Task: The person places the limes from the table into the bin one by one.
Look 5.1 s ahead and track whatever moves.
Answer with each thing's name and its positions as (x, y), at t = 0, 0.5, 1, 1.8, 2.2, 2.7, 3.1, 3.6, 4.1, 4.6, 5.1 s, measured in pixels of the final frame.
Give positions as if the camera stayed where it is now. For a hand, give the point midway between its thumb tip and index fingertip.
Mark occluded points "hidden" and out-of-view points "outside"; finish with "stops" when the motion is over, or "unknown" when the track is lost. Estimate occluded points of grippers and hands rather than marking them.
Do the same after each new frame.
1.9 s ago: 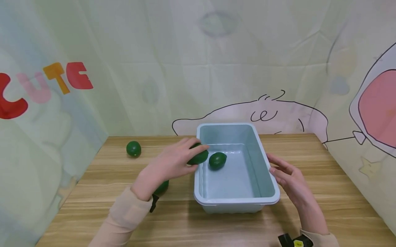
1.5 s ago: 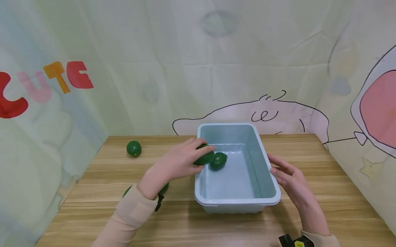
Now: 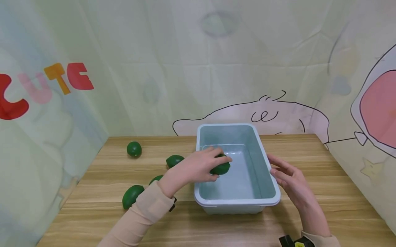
green lime: (220, 165) (221, 168) (220, 169) (220, 177) (214, 178) stops
left hand: (217, 168) (219, 171) (218, 172) (219, 167) (218, 164) (218, 162) (209, 160) (194, 154) (188, 154) (182, 160) (176, 167)

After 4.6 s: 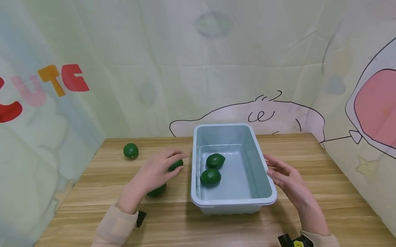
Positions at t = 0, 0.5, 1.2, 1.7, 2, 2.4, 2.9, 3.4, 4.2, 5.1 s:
green lime: (157, 188) (157, 188) (157, 188) (157, 188) (157, 188) (155, 186) (155, 185) (155, 185) (157, 186) (159, 179)
left hand: (179, 161) (173, 168) (163, 175) (161, 177) (158, 179) (158, 181) (158, 182) (158, 183) (160, 183) (160, 176)

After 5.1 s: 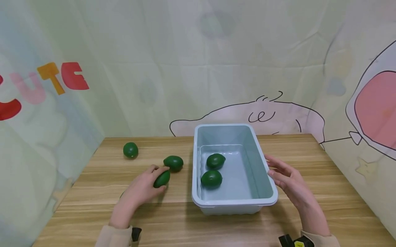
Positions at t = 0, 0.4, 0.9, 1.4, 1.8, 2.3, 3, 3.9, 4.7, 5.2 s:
green lime: (161, 178) (162, 176) (165, 172) (166, 169) (168, 166) (172, 161) (180, 155) (195, 148) (209, 146) (220, 146)
left hand: (161, 176) (162, 174) (164, 171) (166, 168) (169, 166) (172, 160) (179, 155) (193, 150) (207, 149) (217, 149)

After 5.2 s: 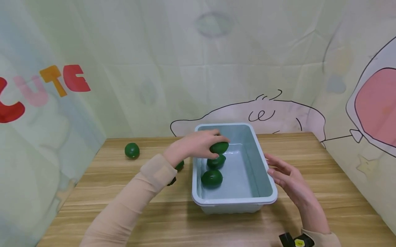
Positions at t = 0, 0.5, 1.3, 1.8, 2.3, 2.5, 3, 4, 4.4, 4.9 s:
green lime: (218, 145) (226, 151) (229, 156) (234, 158) stops
left hand: (216, 149) (223, 154) (225, 159) (224, 154) (222, 154) (219, 155) (213, 156) (198, 156) (190, 150) (181, 146)

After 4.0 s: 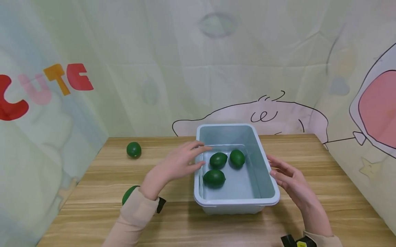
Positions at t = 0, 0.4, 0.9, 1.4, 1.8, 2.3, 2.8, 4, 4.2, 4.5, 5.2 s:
left hand: (200, 156) (192, 150) (183, 146) (179, 148) (179, 153) (177, 155) (176, 158) (177, 163) stops

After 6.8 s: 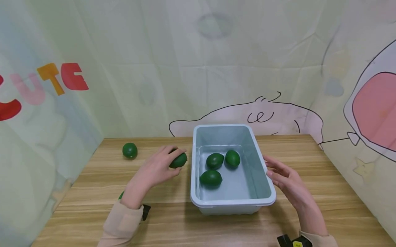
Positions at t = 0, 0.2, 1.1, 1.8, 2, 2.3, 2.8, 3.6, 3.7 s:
green lime: (178, 158) (179, 157) (188, 154) (197, 154) (201, 153) (205, 152) (215, 155) (228, 162) (229, 163)
left hand: (176, 158) (178, 157) (188, 155) (196, 155) (199, 155) (203, 155) (213, 158) (225, 166) (226, 166)

